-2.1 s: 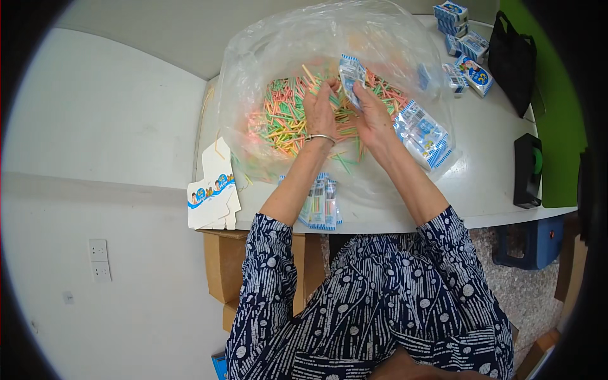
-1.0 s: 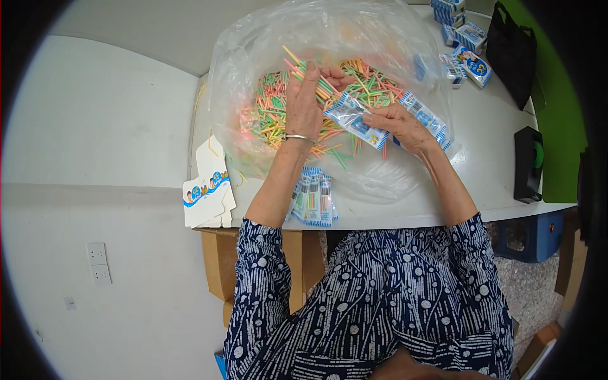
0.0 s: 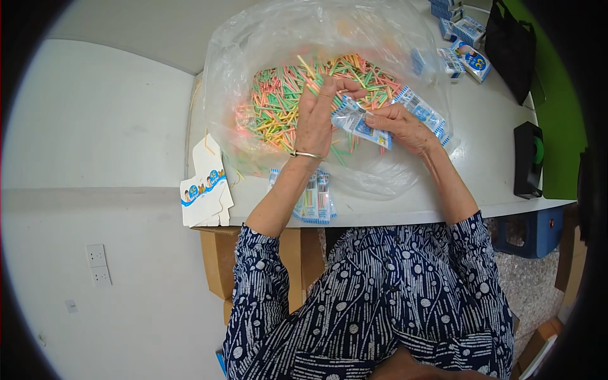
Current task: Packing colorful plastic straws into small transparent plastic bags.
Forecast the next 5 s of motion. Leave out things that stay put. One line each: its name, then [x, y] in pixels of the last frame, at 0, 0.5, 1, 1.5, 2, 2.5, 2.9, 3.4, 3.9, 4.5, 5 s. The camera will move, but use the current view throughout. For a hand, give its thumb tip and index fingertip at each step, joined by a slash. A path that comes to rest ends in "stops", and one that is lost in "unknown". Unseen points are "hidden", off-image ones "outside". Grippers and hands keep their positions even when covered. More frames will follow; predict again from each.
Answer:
small clear bag with blue striped ends: [362, 124] [354, 116] [354, 113] [356, 117] [354, 132] [277, 194] stops
small clear bag with blue striped ends: [423, 114] [423, 114] [423, 114] [423, 114] [423, 114] [408, 116] [403, 108] [375, 131] [362, 144] [352, 182] [353, 181]
bunch of colorful straws: [321, 84] [324, 95] [350, 115] [351, 119] [351, 129] [278, 195] hidden hidden hidden hidden hidden
left hand: [330, 75]/[353, 88] [301, 67]/[314, 61] [337, 91]/[342, 78] [350, 105]/[349, 80] [352, 118]/[352, 96] [283, 169]/[286, 158] [344, 116]/[344, 102] [359, 114]/[356, 111] [344, 120]/[341, 113] [349, 131]/[337, 101] [341, 135]/[332, 115]
right hand: [367, 120]/[357, 126] [363, 114]/[353, 115] [359, 108]/[347, 108] [353, 128]/[352, 129] [348, 136]/[365, 141] [412, 108]/[420, 99] [407, 103]/[411, 91] [381, 127]/[381, 123] [372, 144]/[378, 148] [359, 178]/[362, 174] [358, 180]/[365, 177]

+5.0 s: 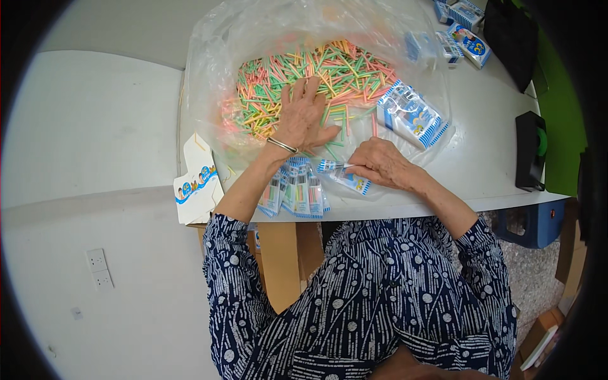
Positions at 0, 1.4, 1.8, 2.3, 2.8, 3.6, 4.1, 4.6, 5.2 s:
small clear bag with blue striped ends: [344, 177] [346, 182] [345, 182] [331, 73] [329, 66] [325, 64] [321, 91] [332, 110] [328, 111]
bunch of colorful straws: hidden hidden [264, 89] [273, 78] [298, 85] [303, 89] [260, 73] [289, 85] [335, 114]
left hand: [333, 125]/[322, 104] [285, 117]/[275, 91] [278, 99]/[273, 89] [273, 77]/[283, 78] [302, 73]/[310, 70] [304, 75]/[311, 73] [247, 58]/[263, 57] [282, 64]/[307, 67] [322, 97]/[315, 75]
right hand: [351, 172]/[359, 168] [354, 178]/[359, 173] [353, 177]/[359, 171] [339, 78]/[327, 81] [328, 68]/[320, 70] [330, 62]/[323, 60] [333, 94]/[329, 99] [343, 110]/[338, 118] [342, 107]/[330, 104]

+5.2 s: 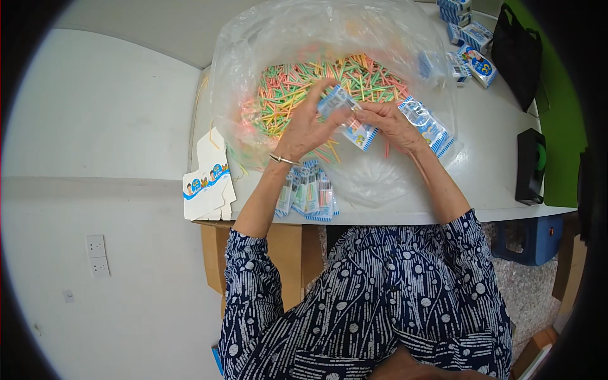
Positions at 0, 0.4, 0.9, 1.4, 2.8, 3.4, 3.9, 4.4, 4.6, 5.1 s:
small clear bag with blue striped ends: [348, 117] [345, 117] [347, 136] [329, 151] [283, 184] stops
small clear bag with blue striped ends: [426, 123] [426, 123] [426, 123] [426, 123] [396, 119] [374, 142] [368, 131] [367, 129] [369, 125] [367, 81]
bunch of colorful straws: [351, 123] [346, 119] [347, 135] [336, 148] hidden hidden [286, 187] stops
bunch of colorful straws: hidden hidden hidden hidden hidden hidden hidden hidden [290, 83] [282, 65]
left hand: [342, 105]/[336, 84] [343, 106]/[340, 83] [345, 122]/[348, 99] [334, 140]/[333, 112] [390, 116]/[386, 110] [367, 127]/[366, 124] [305, 104]/[299, 87] [306, 102]/[303, 90] [303, 100]/[301, 92] [292, 71]/[298, 71]
right hand: [358, 116]/[346, 113] [348, 125]/[342, 123] [346, 140]/[350, 145] [333, 158]/[329, 157] [404, 119]/[407, 107] [379, 136]/[382, 138] [376, 130]/[379, 139] [376, 125]/[376, 135] [378, 122]/[377, 131] [373, 87]/[364, 92]

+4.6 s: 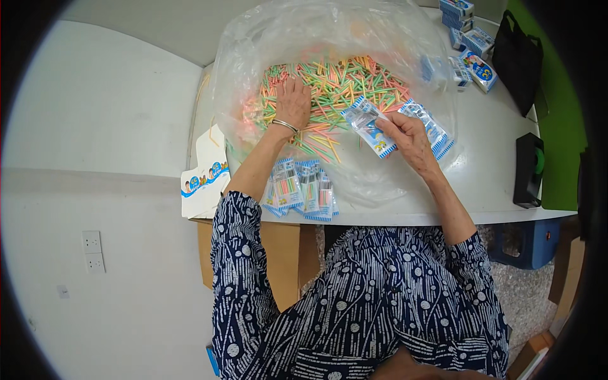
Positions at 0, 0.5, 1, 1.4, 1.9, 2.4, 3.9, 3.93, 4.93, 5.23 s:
small clear bag with blue striped ends: [371, 126] [369, 83] [355, 70] [356, 68] [354, 70] [360, 101] [368, 134] stops
bunch of colorful straws: [293, 84] [285, 65] [326, 89] [331, 86] [309, 72] [306, 62] [335, 90] [335, 90] [331, 101] [329, 106]
left hand: [304, 101]/[303, 93] [295, 71]/[301, 71] [331, 80]/[334, 77] [341, 77]/[344, 75] [320, 67]/[327, 75] [320, 60]/[328, 70] [346, 80]/[368, 93] [348, 82]/[369, 94] [335, 89]/[357, 90] [339, 96]/[357, 101]
right hand: [379, 123]/[378, 133] [376, 89]/[367, 94] [357, 73]/[346, 72] [359, 72]/[348, 70] [361, 70]/[355, 67] [370, 98]/[367, 106] [373, 130]/[369, 137] [373, 130]/[369, 137] [376, 131]/[370, 140] [377, 131]/[376, 144]

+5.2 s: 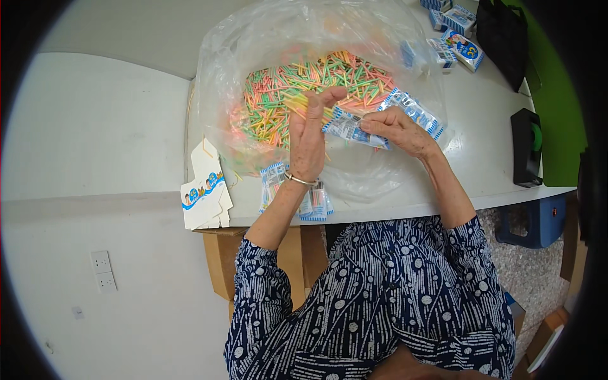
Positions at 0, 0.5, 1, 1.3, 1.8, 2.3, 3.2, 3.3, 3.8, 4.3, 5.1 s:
small clear bag with blue striped ends: [356, 129] [356, 134] [356, 124] [354, 129] [352, 132] [351, 134] [349, 121] [340, 116] [339, 108] [337, 109] [333, 121]
bunch of colorful straws: [308, 106] [316, 101] [315, 100] [308, 108] [300, 100] [294, 100] [318, 100] [315, 97] [337, 107] [338, 113] [335, 122]
left hand: [316, 95]/[337, 97] [329, 93]/[354, 99] [324, 93]/[351, 98] [318, 98]/[341, 97] [301, 84]/[337, 90] [297, 85]/[334, 92] [327, 102]/[327, 83] [331, 109]/[319, 82] [321, 100]/[318, 86] [332, 113]/[318, 82] [335, 114]/[323, 87]
right hand: [363, 124]/[363, 138] [360, 130]/[367, 142] [363, 125]/[358, 130] [363, 125]/[358, 128] [361, 128]/[359, 133] [360, 129]/[357, 137] [355, 116]/[347, 116] [350, 112]/[343, 111] [349, 100]/[341, 91] [345, 116]/[335, 110] [336, 131]/[332, 129]

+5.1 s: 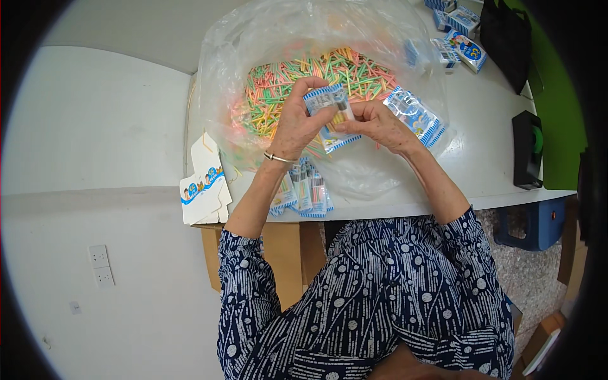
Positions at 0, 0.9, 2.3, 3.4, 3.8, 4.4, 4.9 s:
small clear bag with blue striped ends: [333, 118] [273, 185] stops
small clear bag with blue striped ends: [415, 116] [405, 112] [354, 127] [350, 67] [342, 68] [338, 63] [348, 92]
bunch of colorful straws: [334, 120] [276, 189] [276, 189] [276, 189] hidden hidden hidden
bunch of colorful straws: hidden hidden hidden [280, 69] [312, 85] [302, 79] [295, 72]
left hand: [335, 111]/[323, 85] [282, 157]/[274, 140] [296, 92]/[300, 77] [288, 67]/[304, 69] [322, 75]/[325, 74] [303, 72]/[313, 73] [304, 73]/[307, 76]
right hand: [336, 128]/[332, 126] [412, 111]/[418, 99] [364, 127]/[371, 136] [348, 77]/[340, 78] [338, 70]/[328, 70] [342, 67]/[333, 67] [355, 94]/[350, 94]

